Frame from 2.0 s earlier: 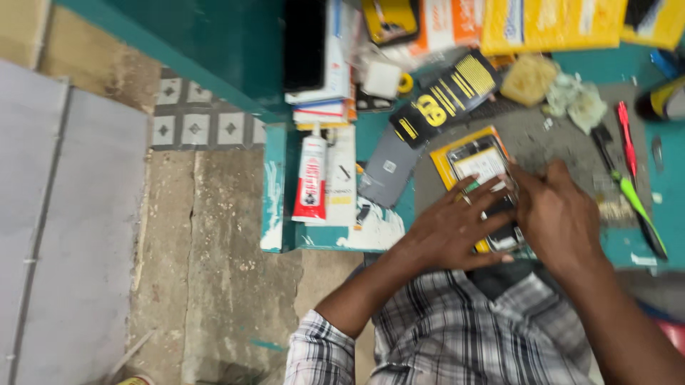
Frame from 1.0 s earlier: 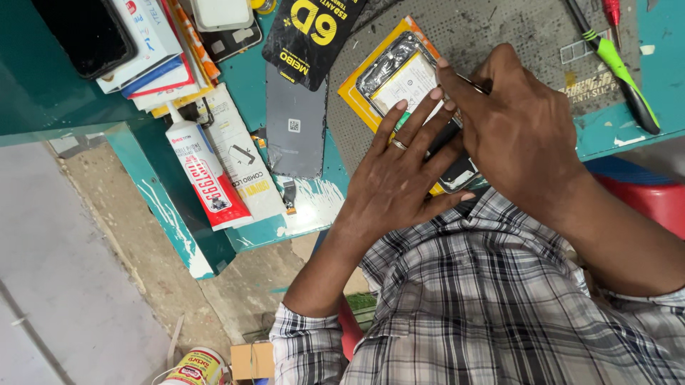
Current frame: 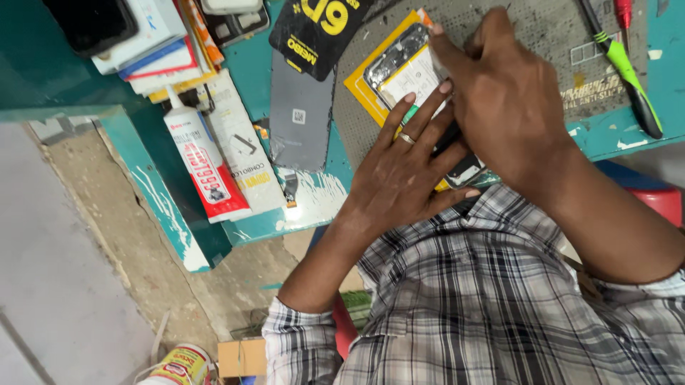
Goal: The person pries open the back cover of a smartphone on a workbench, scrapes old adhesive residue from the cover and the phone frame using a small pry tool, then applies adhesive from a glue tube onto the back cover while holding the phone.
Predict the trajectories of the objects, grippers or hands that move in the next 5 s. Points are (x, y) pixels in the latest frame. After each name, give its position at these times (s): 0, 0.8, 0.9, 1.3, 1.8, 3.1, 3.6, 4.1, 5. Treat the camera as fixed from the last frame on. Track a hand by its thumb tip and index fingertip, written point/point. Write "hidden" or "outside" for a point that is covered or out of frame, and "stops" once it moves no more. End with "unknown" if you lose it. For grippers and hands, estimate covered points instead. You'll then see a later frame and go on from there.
opened phone body with exposed battery: (423, 98) (431, 104) (431, 104) (429, 98) (433, 104) (436, 110) (431, 114) (439, 114) (440, 113)
flat yellow packet: (412, 99) (412, 99) (412, 99) (412, 99) (412, 99) (412, 99) (412, 99) (412, 99) (429, 114)
green and black brush: (623, 66) (653, 59) (613, 54) (541, 48) (439, 39) (515, 135) (519, 138) (486, 202) (517, 132)
thin metal pry tool: (462, 48) (569, 78) stops
left hand: (479, 190)/(468, 135) (423, 180)/(414, 168) (423, 187)/(407, 186) (463, 176)/(448, 107) (485, 195)/(468, 108) (483, 190)/(450, 104) (481, 194)/(447, 107) (484, 228)/(446, 103) (474, 150)/(360, 104)
right hand: (457, 80)/(435, 32) (616, 51)/(623, 48) (638, 51)/(649, 48) (623, 48)/(618, 41) (495, 76)/(463, 37) (560, 159)/(519, 120) (581, 193)/(543, 152) (515, 226)/(489, 180) (531, 165)/(526, 123)

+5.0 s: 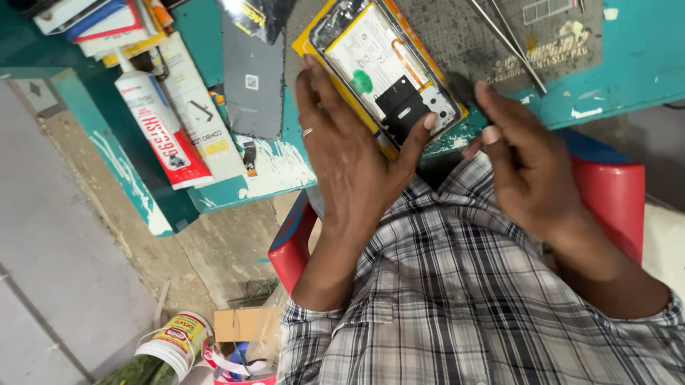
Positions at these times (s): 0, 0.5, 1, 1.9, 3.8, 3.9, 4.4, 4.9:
opened phone body with exposed battery: (383, 77) (388, 49) (393, 68) (354, 94) (389, 66) stops
grey phone back cover: (253, 80) (253, 80) (253, 80) (253, 80) (174, 63) (192, 65) (272, 76) (340, 85)
flat yellow packet: (378, 79) (386, 44) (394, 64) (367, 97) (361, 80) stops
green and black brush: (471, 98) (468, 111) (419, 23) (348, 31) outside stops
black and yellow screen protector pack: (257, 17) (257, 17) (257, 17) (257, 17) hidden outside outside hidden
black flat sheet: hidden hidden hidden hidden hidden hidden (274, 16) (234, 72)
left hand: (429, 118)/(306, 68) (423, 91)/outside (400, 128)/(366, 14) (415, 158)/(294, 99) (206, 64)/(192, 55) (205, 82)/(194, 68) (230, 119)/(219, 100) (351, 110)/(331, 96)
right hand: (490, 135)/(484, 90) (481, 141)/(473, 93) (470, 77)/(443, 26) (424, 126)/outside unknown

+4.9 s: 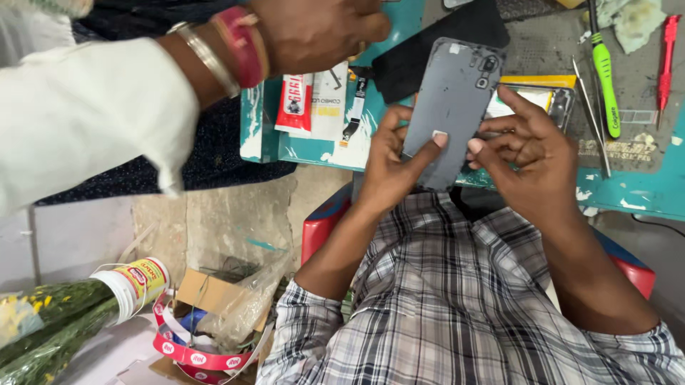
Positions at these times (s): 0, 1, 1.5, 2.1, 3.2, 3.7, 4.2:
grey phone back cover: (452, 112) (464, 120) (453, 89) (453, 90) (460, 117) (454, 173) (452, 149)
dark plastic bottle: hidden hidden outside (654, 95) (619, 33) hidden hidden
left hand: (442, 137)/(428, 120) (462, 149)/(468, 122) (456, 110)/(460, 91) (458, 107)/(462, 85) (462, 150)/(466, 122) (457, 189)/(467, 176) (455, 162)/(462, 151)

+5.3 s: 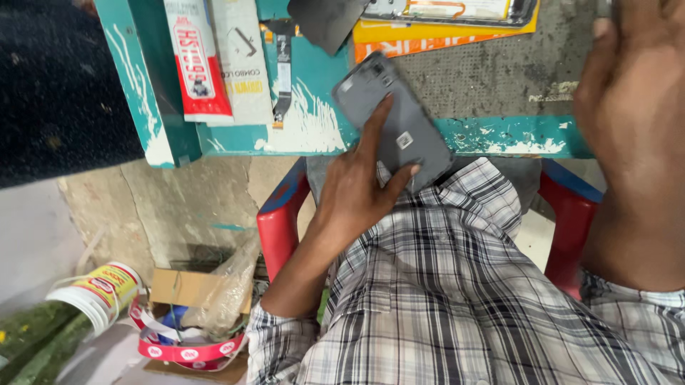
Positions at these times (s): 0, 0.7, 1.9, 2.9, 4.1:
grey phone back cover: (393, 123) (401, 118) (414, 117) (429, 133) (431, 131)
thin metal pry tool: hidden (470, 122) (543, 70) (545, 74) (519, 64)
left hand: (412, 166)/(379, 95) (432, 173)/(416, 129) (435, 164)/(447, 121) (459, 183)/(470, 151) (443, 168)/(461, 138)
right hand: (613, 59)/(612, 24) (455, 147)/(457, 108) (493, 99)/(457, 89) (488, 118)/(456, 110) (467, 98)/(433, 97)

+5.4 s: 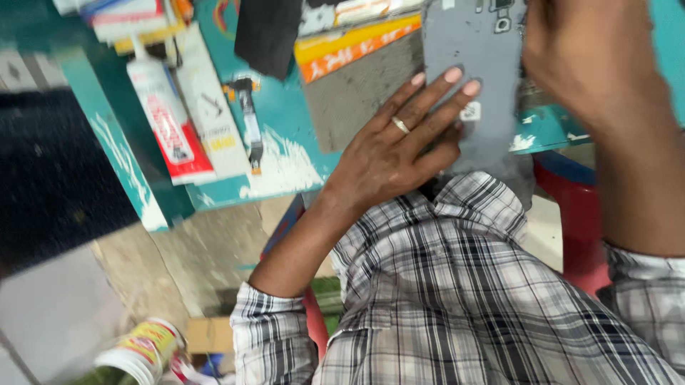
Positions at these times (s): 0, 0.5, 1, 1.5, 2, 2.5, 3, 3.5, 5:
grey phone back cover: (474, 83) (476, 71) (472, 87) (487, 70) (489, 76) (484, 80) (482, 81) (481, 77) (477, 77)
thin metal pry tool: hidden (519, 102) (592, 34) (554, 78) (551, 65) (556, 81) (553, 79) (554, 63) (538, 93)
left hand: (444, 141)/(437, 144) (445, 123)/(460, 106) (445, 136)/(452, 126) (492, 135)/(507, 70) (496, 136)/(506, 82) (496, 141)/(504, 86) (493, 146)/(506, 80) (487, 144)/(506, 74) (482, 141)/(501, 80)
right hand: (566, 11)/(558, 5) (526, 119)/(526, 77) (586, 80)/(586, 27) (541, 103)/(539, 61) (546, 84)/(541, 43) (547, 98)/(538, 49) (544, 100)/(553, 84) (539, 83)/(561, 69) (530, 123)/(520, 107)

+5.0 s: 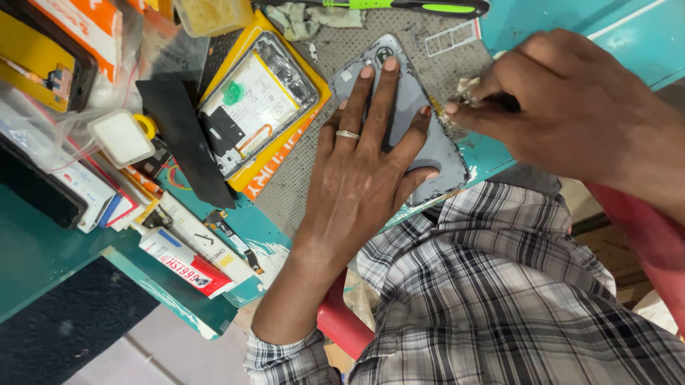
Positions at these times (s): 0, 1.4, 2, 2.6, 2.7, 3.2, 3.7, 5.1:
thin metal pry tool: (476, 101) (477, 97) (466, 83) (469, 81) (466, 82) (467, 84) (466, 58) (464, 62)
left hand: (436, 173)/(424, 113) (436, 172)/(424, 114) (436, 174)/(423, 112) (443, 176)/(419, 94) (443, 176)/(420, 96) (442, 175)/(414, 95) (442, 173)/(412, 89) (441, 176)/(412, 87)
right hand: (482, 132)/(463, 122) (485, 120)/(455, 114) (469, 97)/(441, 88) (476, 94)/(447, 89) (475, 92)/(443, 90) (472, 92)/(442, 87) (472, 85)/(444, 68) (472, 81)/(439, 66)

